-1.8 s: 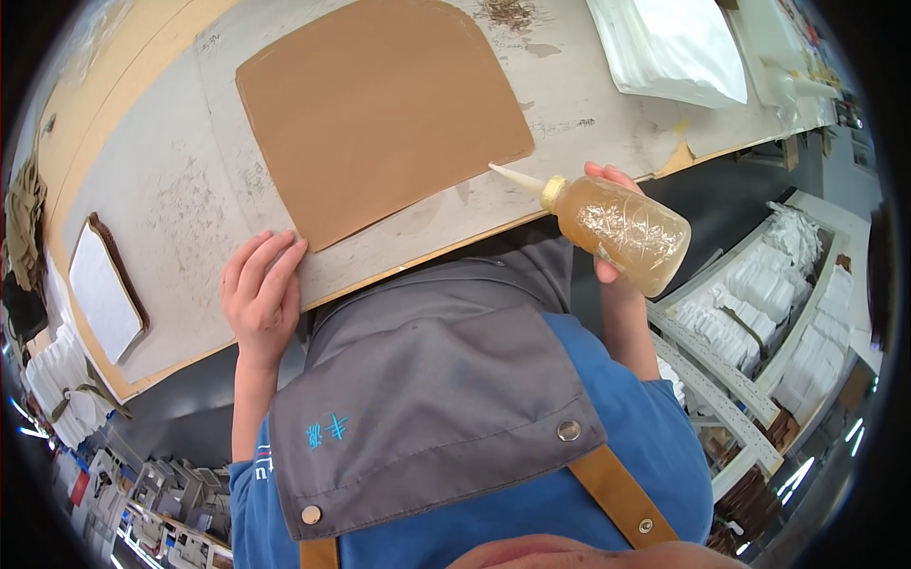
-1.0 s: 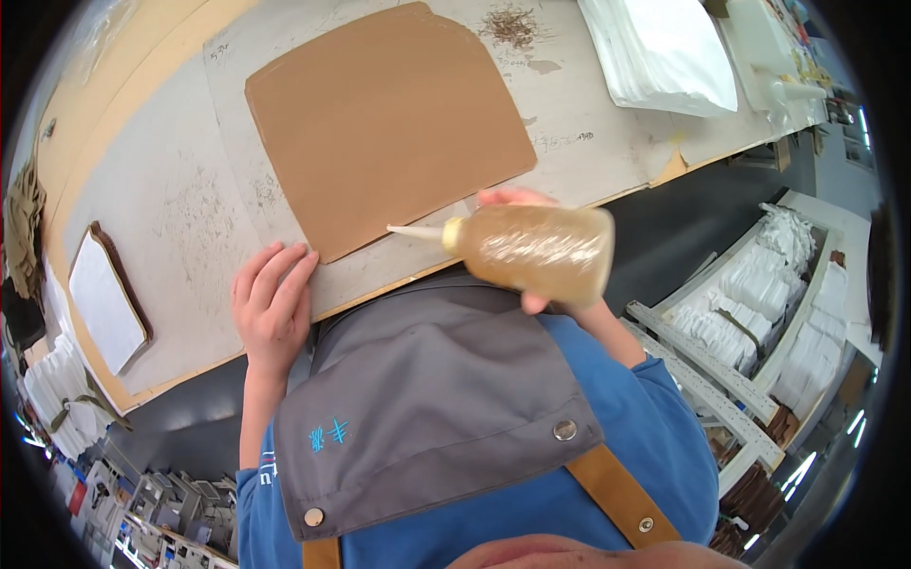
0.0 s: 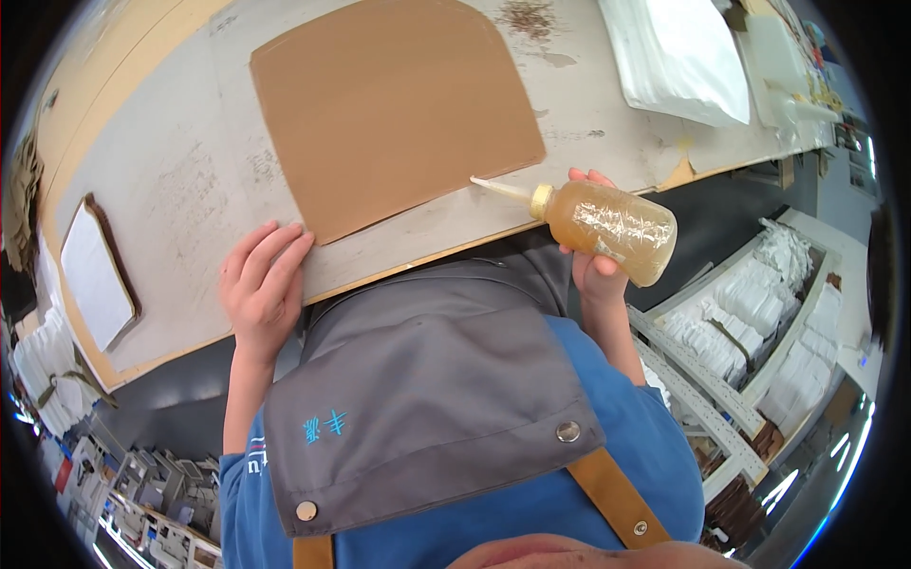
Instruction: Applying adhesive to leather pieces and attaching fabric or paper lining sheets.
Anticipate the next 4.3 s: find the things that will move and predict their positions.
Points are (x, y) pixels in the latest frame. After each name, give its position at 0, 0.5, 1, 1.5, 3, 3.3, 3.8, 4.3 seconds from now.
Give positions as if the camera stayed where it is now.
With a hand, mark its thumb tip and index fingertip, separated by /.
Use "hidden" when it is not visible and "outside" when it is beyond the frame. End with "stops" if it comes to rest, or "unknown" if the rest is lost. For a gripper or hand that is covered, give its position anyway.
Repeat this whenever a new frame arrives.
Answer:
glue squeeze bottle: (605, 228) (505, 251) (451, 230) (754, 177) (749, 117) stops
white lining sheet: (689, 54) (689, 54) (689, 54) (689, 54) (689, 54) (689, 54) (689, 20) (703, 3)
left hand: (287, 258)/(304, 236) (296, 258)/(309, 237) (282, 251)/(287, 234) (258, 251)/(265, 233) (451, 162)/(480, 154) (451, 154)/(480, 146) (522, 124)/(564, 130) (692, 33)/outside
right hand: (604, 267)/(587, 165) (492, 321)/(483, 176) (443, 324)/(413, 166) (787, 179)/(767, 153) (665, 95)/(672, 51) (665, 92)/(675, 59) (669, 77)/(674, 66) (692, 44)/(695, 48)

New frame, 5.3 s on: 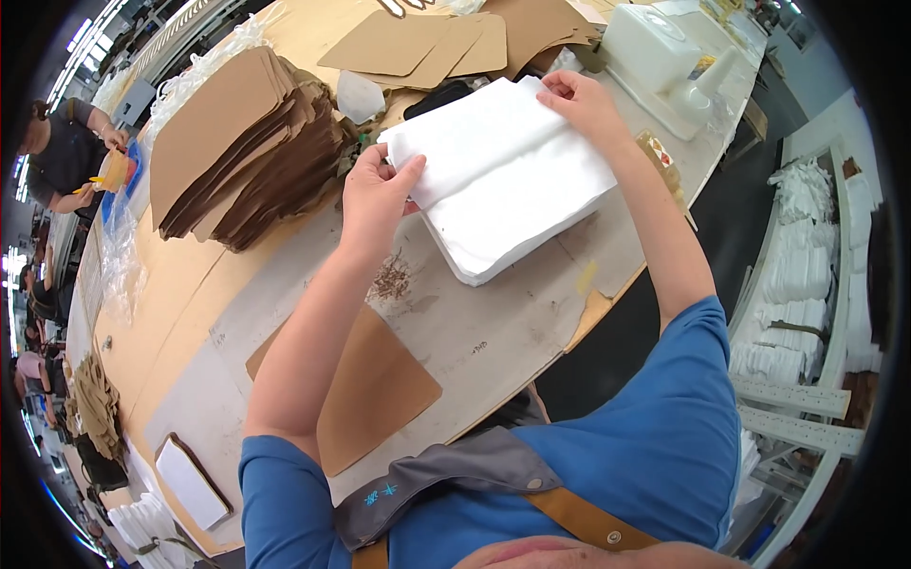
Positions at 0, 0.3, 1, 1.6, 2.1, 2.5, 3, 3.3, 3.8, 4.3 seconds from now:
white lining sheet: (477, 139) (467, 132) (461, 1) (443, 222) (350, 385) (314, 412) (296, 373) stops
left hand: (420, 157)/(413, 152) (411, 149)/(391, 136) (459, 213)/(470, 192) (401, 231)/(405, 219) (294, 402)/(296, 387) (289, 428)/(261, 403) (278, 393)/(272, 381) stops
right hand: (538, 94)/(543, 87) (511, 122)/(511, 70) (515, 67)/(517, 46) (491, 256)/(490, 195) (424, 343)/(414, 320) (380, 362)/(360, 323) (367, 325)/(353, 320) (371, 323)/(357, 316) (364, 318)/(354, 310) (373, 315)/(362, 305)

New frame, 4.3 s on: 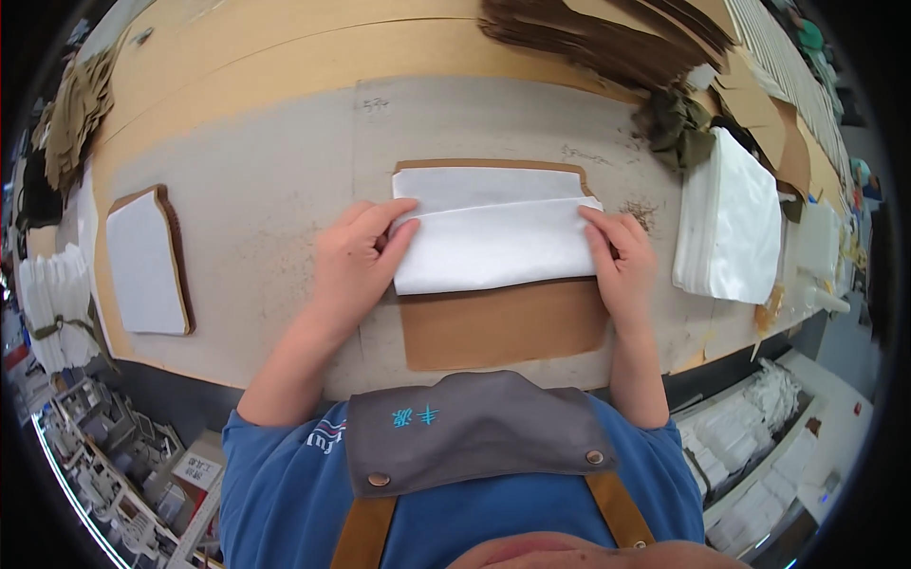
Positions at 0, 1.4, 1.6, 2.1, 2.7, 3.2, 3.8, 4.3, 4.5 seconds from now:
white lining sheet: (494, 232) (491, 228) (503, 226) (511, 223) (504, 244) (499, 278) stops
left hand: (406, 225)/(408, 205) (383, 221)/(379, 189) (422, 224)/(434, 181) (476, 233)/(480, 188) (445, 314)/(463, 282) (389, 332)/(425, 321) (398, 347)/(419, 345) (392, 359)/(416, 347) (407, 368)/(415, 349)
right hand: (589, 231)/(584, 212) (578, 227)/(574, 211) (578, 230)/(577, 210) (577, 236)/(588, 205) (570, 290)/(558, 280) (573, 328)/(557, 319) (568, 339)/(559, 335) (563, 341)/(555, 336) (559, 345)/(555, 337)

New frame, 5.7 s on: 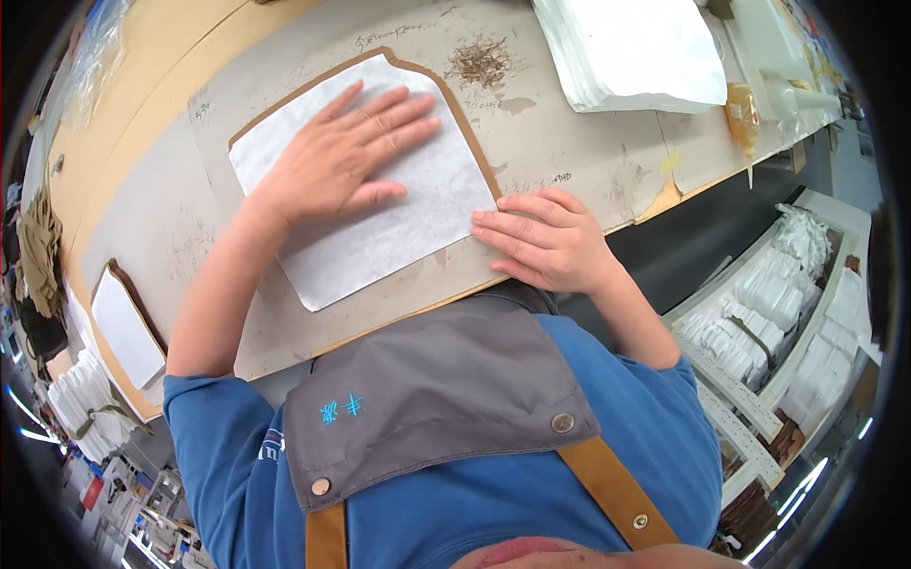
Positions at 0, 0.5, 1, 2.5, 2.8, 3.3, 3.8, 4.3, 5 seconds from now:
brown leather panel: (464, 125) (464, 125) (464, 125) (464, 125) (464, 125) (464, 125) (460, 99) (441, 94) (163, 158)
white lining sheet: (373, 206) (373, 206) (373, 206) (373, 206) (373, 206) (373, 206) (350, 179) (341, 184) (232, 261)
left hand: (410, 202)/(434, 124) (390, 165)/(395, 89) (334, 242)/(278, 192) (303, 191)/(253, 144) (322, 232)/(273, 178) (303, 221)/(255, 171) (284, 141)/(259, 117) (271, 134)/(265, 129) (200, 289)/(191, 261)
right hand: (496, 259)/(480, 228) (500, 258)/(483, 232) (510, 261)/(497, 221) (361, 151)/(374, 66) (396, 152)/(414, 70) (449, 239)/(453, 157) (488, 220)/(492, 155) (489, 215)/(493, 151) (339, 183)/(328, 89)

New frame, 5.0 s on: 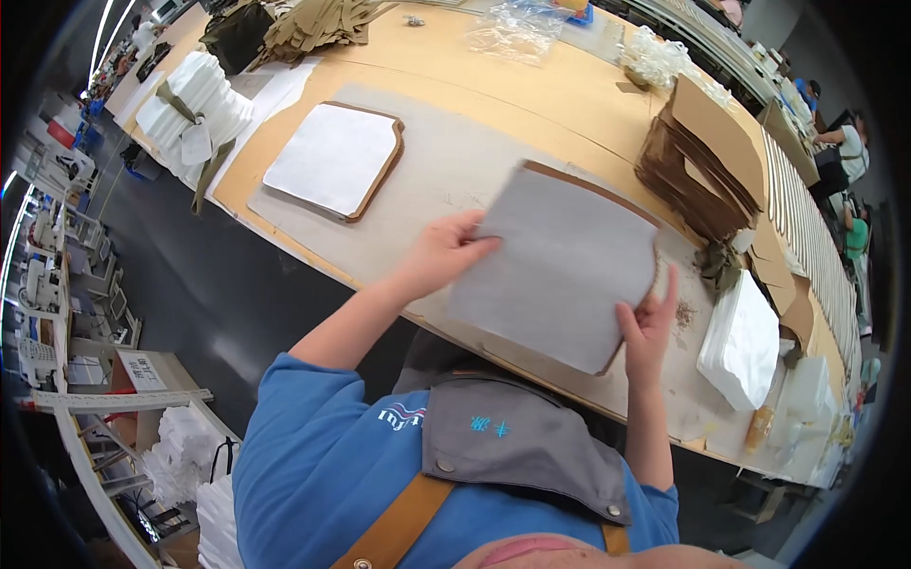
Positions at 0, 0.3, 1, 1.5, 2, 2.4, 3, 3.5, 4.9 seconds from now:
brown leather panel: (591, 188) (454, 236) (368, 189) (387, 173) stops
white lining sheet: (558, 267) (379, 201) (326, 167) (332, 157) stops
brown leather panel: hidden hidden hidden hidden hidden hidden (637, 237) (599, 272) (627, 252)
brown leather panel: (722, 135) (722, 135) (722, 135) (717, 133) (721, 135) (720, 129) (638, 227) (627, 228) hidden
left hand: (493, 244)/(501, 225) (330, 181)/(328, 167) (280, 150)/(273, 131) (378, 192)/(381, 179) (473, 281)/(479, 276) (479, 284)/(481, 278) (497, 284)/(507, 273) (516, 294)/(530, 281) (557, 282)/(575, 275)
right hand: (620, 302)/(654, 265) (449, 220)/(445, 209) (385, 175)/(390, 163) (693, 143)/(702, 135) (703, 144)/(704, 143) (712, 148)/(716, 149) (620, 276)/(627, 280) (622, 271)/(623, 273) (756, 125)/(748, 112)

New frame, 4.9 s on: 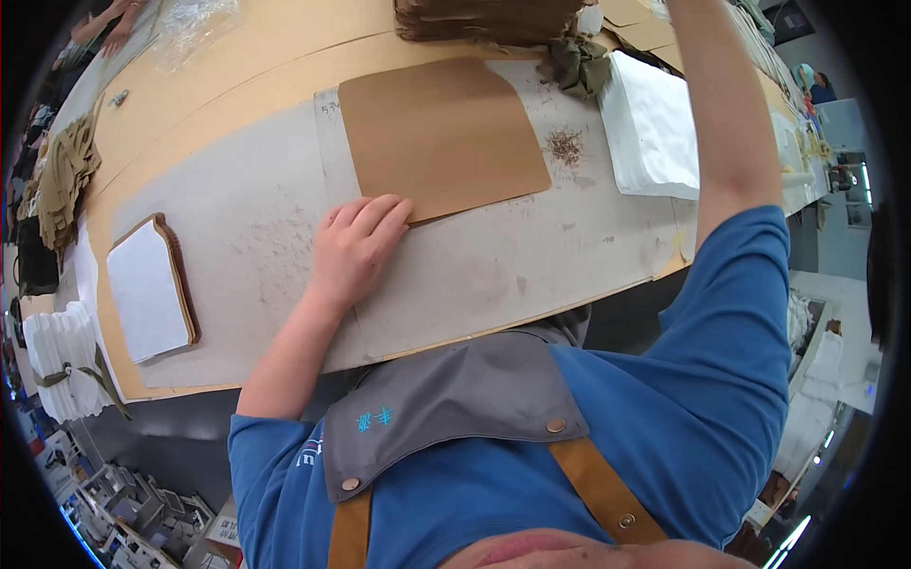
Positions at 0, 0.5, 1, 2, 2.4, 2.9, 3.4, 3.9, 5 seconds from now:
glue squeeze bottle: (735, 204) (735, 204) (735, 204) (761, 201) (660, 190) (650, 195) (653, 196) (629, 192) (616, 192)
brown leather panel: (441, 139) (447, 168) (461, 201) (469, 209) stops
olive green rag: (575, 65) (575, 65) (575, 65) (575, 65) (575, 65) (575, 65) (545, 68) (530, 127) (349, 26)
left hand: (392, 228)/(403, 207) (387, 272)/(406, 252) (386, 303)/(409, 280) (400, 289)/(426, 263) (407, 297)/(424, 266) (565, 105)/(581, 73) (544, 75)/(543, 51) (544, 125)/(537, 122) (345, 54)/(349, 12)
right hand: outside outside (704, 182)/(715, 175) (780, 210)/(761, 194) (686, 222)/(640, 149) (676, 232)/(630, 154) (676, 229)/(635, 155) (644, 220)/(601, 149) (615, 220)/(600, 146)

